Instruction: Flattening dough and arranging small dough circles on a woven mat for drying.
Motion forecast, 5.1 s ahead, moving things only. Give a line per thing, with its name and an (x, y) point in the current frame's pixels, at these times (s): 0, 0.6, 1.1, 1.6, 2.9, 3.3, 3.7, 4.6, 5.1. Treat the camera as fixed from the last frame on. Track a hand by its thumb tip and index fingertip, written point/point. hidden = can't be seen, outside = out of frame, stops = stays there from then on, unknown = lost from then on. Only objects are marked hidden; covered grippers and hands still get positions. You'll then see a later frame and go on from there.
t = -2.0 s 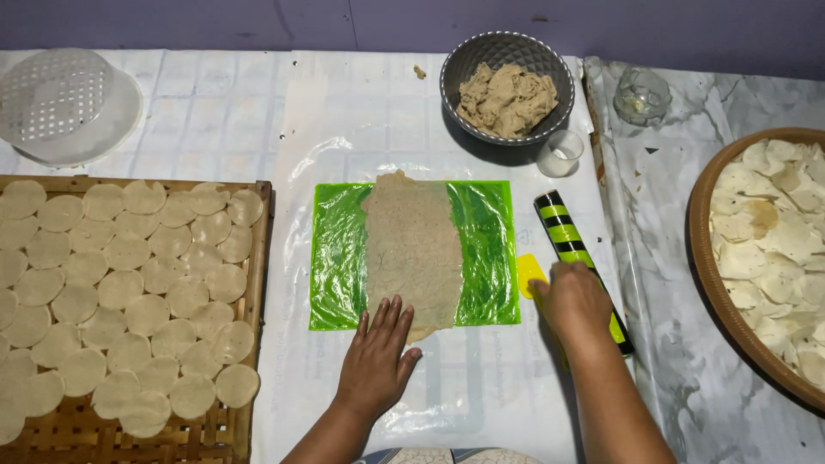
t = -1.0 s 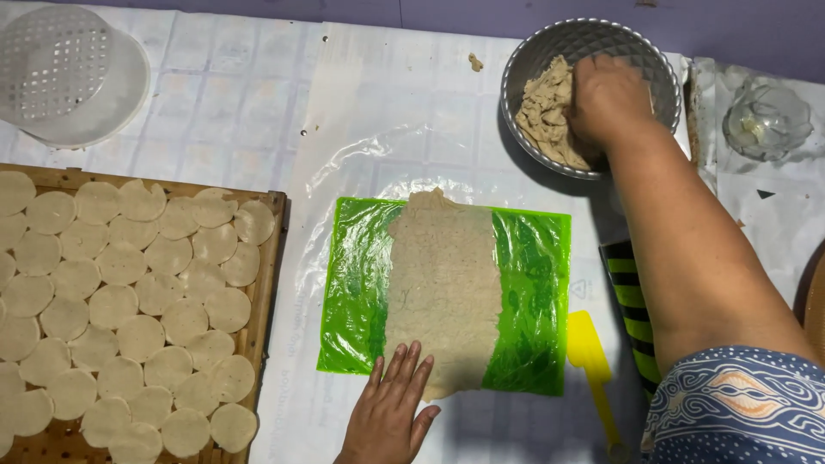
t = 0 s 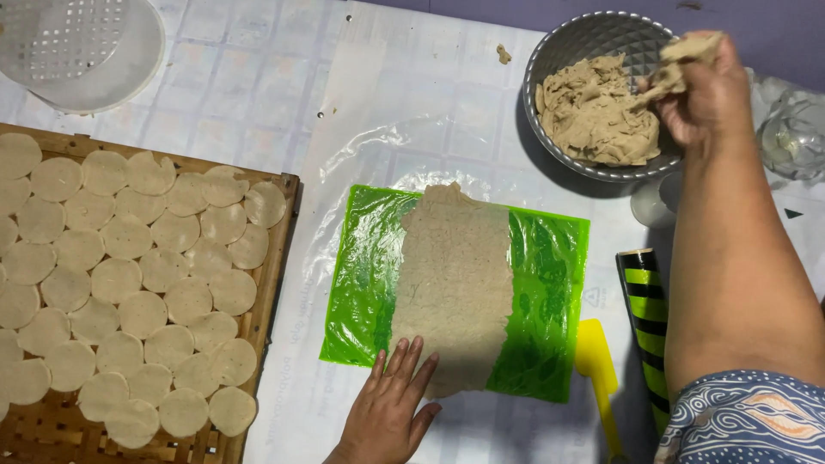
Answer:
green and black striped rolling pin: (651, 338) (651, 338) (651, 338) (656, 346) (430, 291) (431, 254) (428, 298) (429, 237) (423, 267)
small lump of dough: (681, 62) (418, 262) hidden hidden hidden hidden hidden hidden hidden
left hand: (439, 406)/(432, 356) (394, 377)/(404, 344) (414, 260)/(412, 231) (443, 271)/(429, 222) (378, 266)/(370, 231) (385, 196)/(377, 165) (372, 278)/(367, 239) (380, 165)/(370, 136) (374, 217)/(356, 177)
right hand: (683, 56)/(695, 30) (429, 270)/(435, 234) (422, 312)/(429, 282) (629, 368)/(673, 351) (415, 291)/(450, 255) (426, 212)/(456, 182) (422, 304)/(449, 259) (434, 177)/(469, 145) (454, 223)/(483, 190)

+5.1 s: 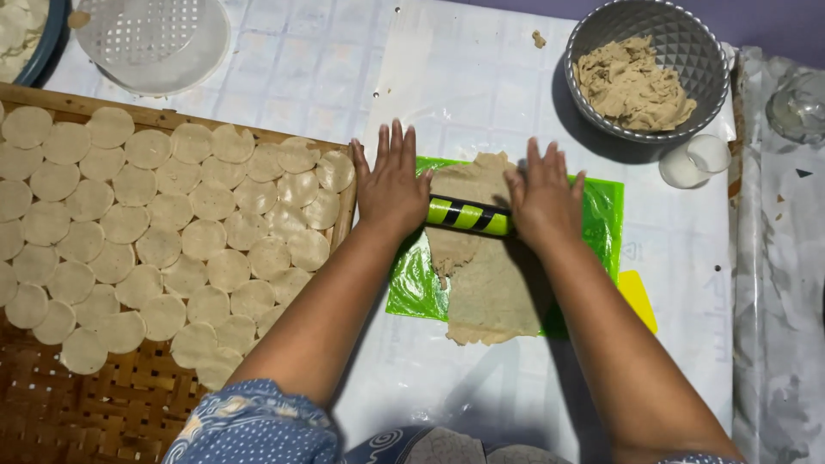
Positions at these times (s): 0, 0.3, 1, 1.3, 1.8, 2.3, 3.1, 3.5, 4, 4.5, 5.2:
green and black striped rolling pin: (474, 218) (480, 228) (465, 287) (466, 250) (475, 238) (467, 267) (460, 318) (459, 359) (475, 234) (469, 186) (466, 168)
left hand: (430, 167)/(410, 131) (436, 152)/(415, 115) (413, 264)/(406, 225) (423, 202)/(415, 171) (422, 183)/(419, 153) (406, 228)/(400, 184) (414, 290)/(411, 250) (391, 353)/(413, 319) (419, 234)/(419, 194) (430, 151)/(418, 118) (434, 128)/(421, 96)
right hand: (507, 172)/(533, 141) (520, 164)/(540, 134) (490, 289)/(516, 246) (499, 224)/(516, 189) (499, 189)/(514, 163) (510, 220)/(526, 189) (487, 293)/(503, 257) (494, 378)/(500, 330) (490, 254)/(513, 214) (485, 157)/(518, 131) (481, 143)/(510, 109)

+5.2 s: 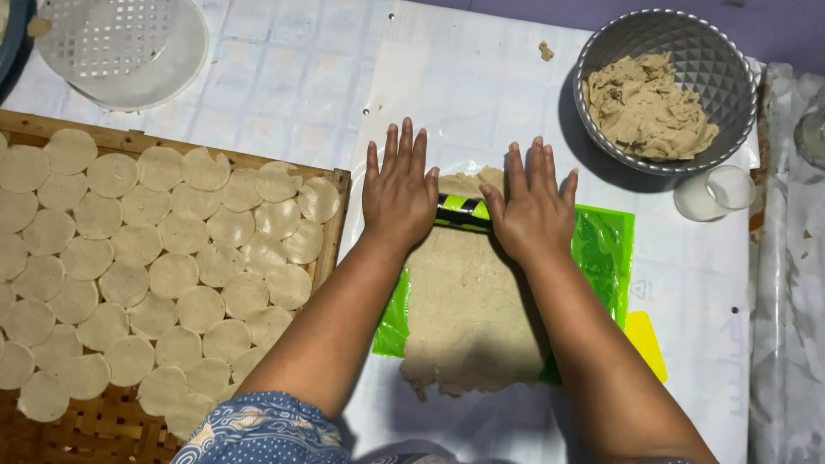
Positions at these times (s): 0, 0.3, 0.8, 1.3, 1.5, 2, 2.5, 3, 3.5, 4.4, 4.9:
green and black striped rolling pin: (468, 213) (473, 194) (465, 222) (470, 245) (474, 247) (463, 283) (473, 301) (466, 330) (457, 375) (484, 330) (465, 394)
left hand: (435, 170)/(421, 134) (436, 126)/(420, 95) (431, 185)/(408, 145) (426, 211)/(409, 187) (428, 175)/(403, 137) (417, 257)/(407, 216) (417, 218)/(396, 177) (410, 280)/(405, 238) (408, 360)/(397, 315) (447, 284)/(427, 249) (411, 404)/(410, 356)
right hand: (484, 185)/(515, 147) (498, 132)/(529, 118) (478, 200)/(524, 159) (507, 222)/(529, 191) (512, 186)/(532, 154) (489, 269)/(510, 231) (513, 230)/(541, 198) (498, 290)/(518, 255) (484, 368)/(506, 319) (532, 285)/(548, 257) (500, 414)/(509, 361)

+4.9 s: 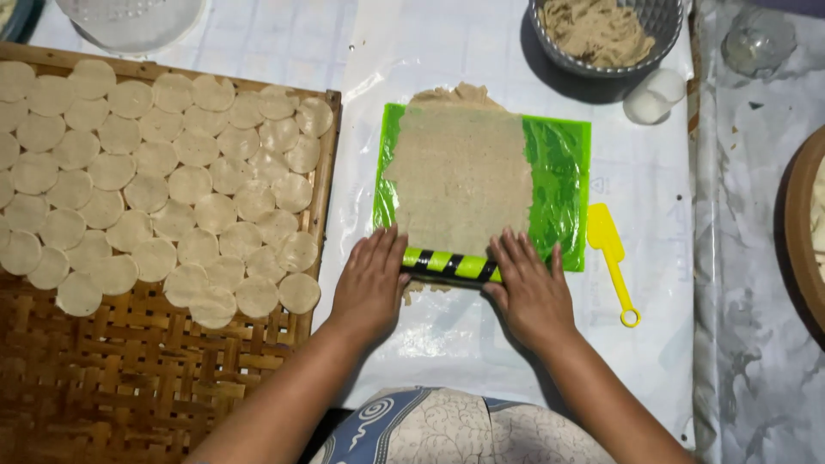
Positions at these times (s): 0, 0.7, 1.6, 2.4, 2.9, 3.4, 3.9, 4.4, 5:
green and black striped rolling pin: (454, 267) (463, 163) (460, 162) (471, 225) (473, 272) (466, 233) (468, 266) (462, 246) (451, 153)
left hand: (407, 277)/(403, 237) (433, 162)/(415, 129) (422, 170)/(426, 134) (430, 180)/(420, 148) (429, 289)/(425, 249) (432, 251)/(428, 217) (424, 248)/(410, 218) (414, 272)/(413, 230) (414, 108)/(401, 88)
right hand: (485, 283)/(491, 239) (488, 162)/(513, 135) (497, 183)/(497, 138) (500, 184)/(511, 158) (496, 286)/(502, 244) (504, 259)/(498, 219) (497, 256)/(497, 226) (516, 273)/(501, 232) (470, 115)/(488, 94)

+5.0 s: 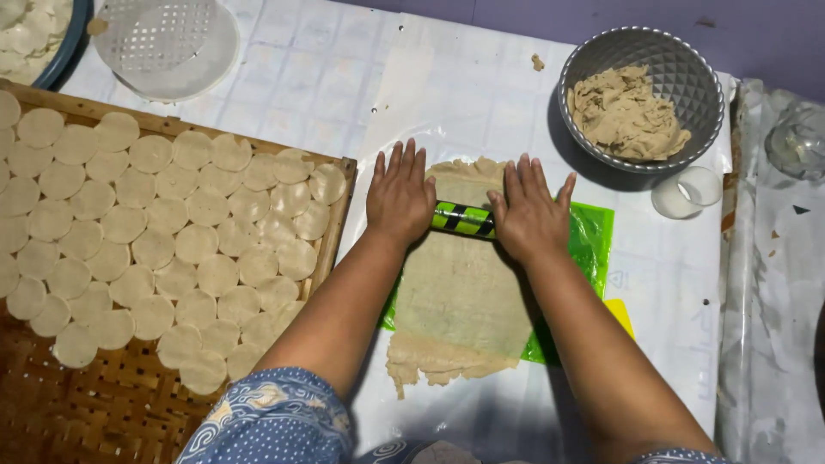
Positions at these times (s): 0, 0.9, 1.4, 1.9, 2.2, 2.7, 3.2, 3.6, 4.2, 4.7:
green and black striped rolling pin: (467, 220) (472, 228) (476, 176) (504, 221) (642, 297) (672, 312) stops
yellow plastic spatula: (620, 317) (620, 317) (620, 317) (620, 317) (620, 317) (613, 323) (636, 317) (466, 322) (481, 327) (575, 350)
left hand: (431, 178)/(421, 154) (434, 217)/(425, 181) (442, 113)/(428, 89) (453, 299)/(462, 260) (443, 383)/(453, 357) (456, 394)/(462, 371) (451, 390)/(461, 370) (445, 381)/(453, 364) stops
right hand: (489, 190)/(510, 167) (478, 237)/(511, 199) (499, 133)/(521, 143) (520, 253)/(537, 212) (639, 325)/(671, 299) (609, 352)/(634, 337) (643, 344)/(654, 328) (450, 338)/(453, 334) (474, 334)/(463, 336) (565, 351)/(544, 352)

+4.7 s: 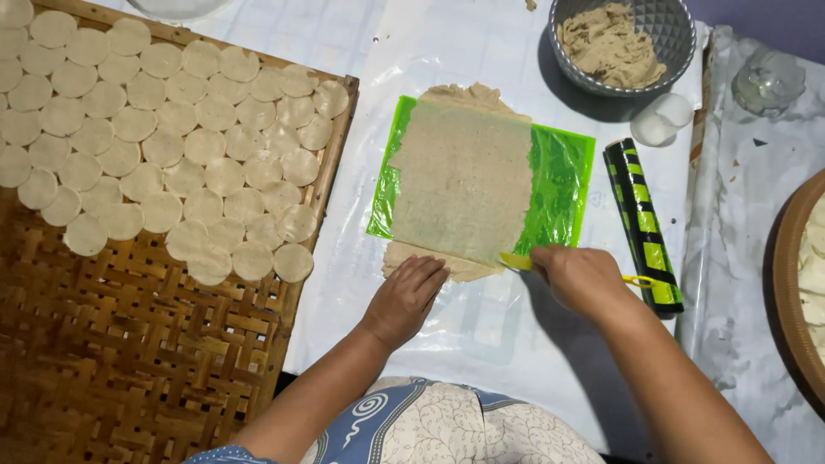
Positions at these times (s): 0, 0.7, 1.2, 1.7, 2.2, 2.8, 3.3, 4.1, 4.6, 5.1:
yellow plastic spatula: (561, 269) (469, 89) (582, 114) (603, 233) (606, 279) stops
ragged strip of dough: hidden hidden (470, 97) (492, 115) (466, 84) (418, 266) hidden hidden hidden hidden
wide ragged strip of dough: (451, 267) (451, 267) (451, 267) (451, 267) (451, 267) (451, 267) (425, 277) (436, 279) (480, 288) (415, 226)
left hand: (442, 285)/(450, 269) (438, 284)/(447, 263) (446, 279)/(447, 264) (467, 108)/(473, 86) (465, 82)/(452, 83) (427, 277)/(428, 253) (398, 283)/(386, 265) (426, 292)/(417, 268) (452, 291)/(445, 265) (413, 228)/(398, 213)
right hand: (553, 260)/(533, 266) (451, 98)/(453, 99) (555, 117)/(556, 125) (576, 237)/(578, 227) (583, 283)/(584, 272) (548, 281)/(552, 262) (440, 303)/(433, 284) (436, 295)/(430, 281) (491, 289)/(494, 288) (542, 274)/(556, 252)

